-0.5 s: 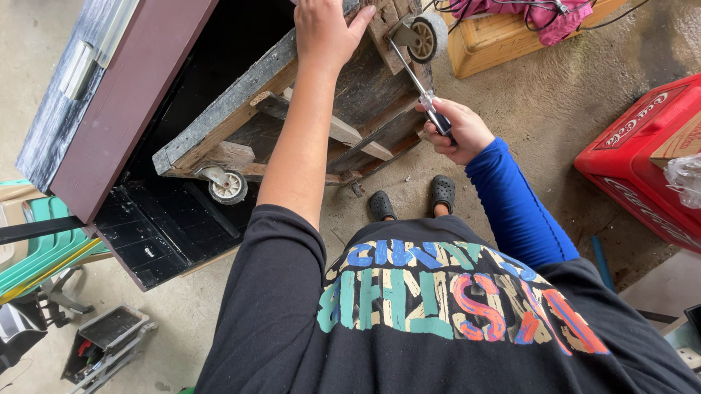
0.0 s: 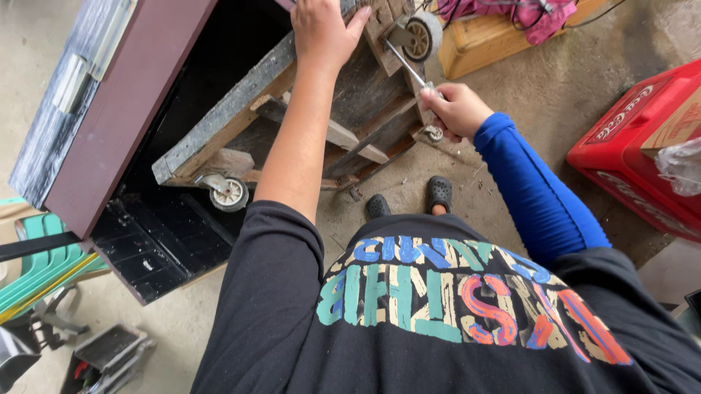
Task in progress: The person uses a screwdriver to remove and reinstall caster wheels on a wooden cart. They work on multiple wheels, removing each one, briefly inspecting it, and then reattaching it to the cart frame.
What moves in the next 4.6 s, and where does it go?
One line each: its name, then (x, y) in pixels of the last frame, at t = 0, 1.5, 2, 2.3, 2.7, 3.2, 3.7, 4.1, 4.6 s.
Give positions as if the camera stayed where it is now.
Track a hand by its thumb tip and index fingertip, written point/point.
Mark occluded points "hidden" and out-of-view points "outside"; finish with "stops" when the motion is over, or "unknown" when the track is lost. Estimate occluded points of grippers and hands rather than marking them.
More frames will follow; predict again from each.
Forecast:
wooden cart with caster wheels: (326, 107) (303, 106) (306, 106) stops
left hand: (370, 8)/outside (418, 78)/(421, 98) (317, 11)/outside (295, 47)/(259, 23) (300, 92)/(246, 58) (256, 64)/(252, 59) (268, 49)/(249, 54) (250, 45)/(250, 62) (279, 82)/(242, 49)
right hand: (424, 96)/(428, 114) (429, 89)/(423, 108) (414, 95)/(428, 101) (416, 86)/(410, 98) (425, 93)/(415, 99) (440, 94)/(426, 81) (414, 117)/(422, 77) (421, 105)/(417, 103) (430, 100)/(415, 104)

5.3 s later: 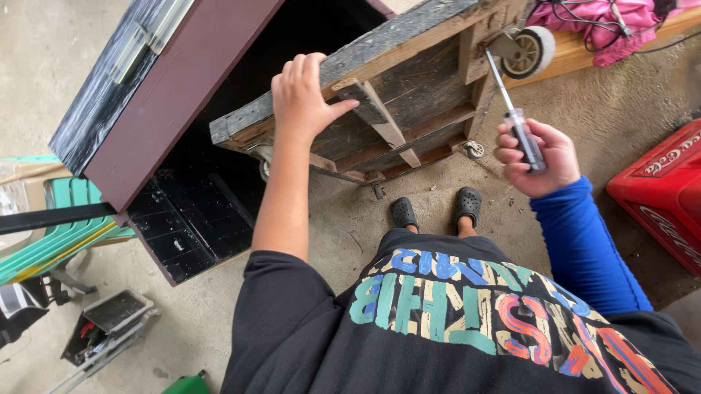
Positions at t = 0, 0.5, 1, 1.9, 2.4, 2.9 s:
wooden cart with caster wheels: (378, 105) (370, 109) (372, 112) (386, 93) stops
left hand: (361, 107)/(322, 60) (357, 103)/(320, 60) (364, 106)/(320, 63) (515, 91)/(511, 108) (525, 97)/(526, 111) (520, 99)/(525, 110)
right hand: (519, 129)/(498, 135) (528, 124)/(505, 134) (510, 126)/(520, 123) (528, 126)/(506, 132) (520, 147)/(539, 137) (523, 157)/(535, 149)

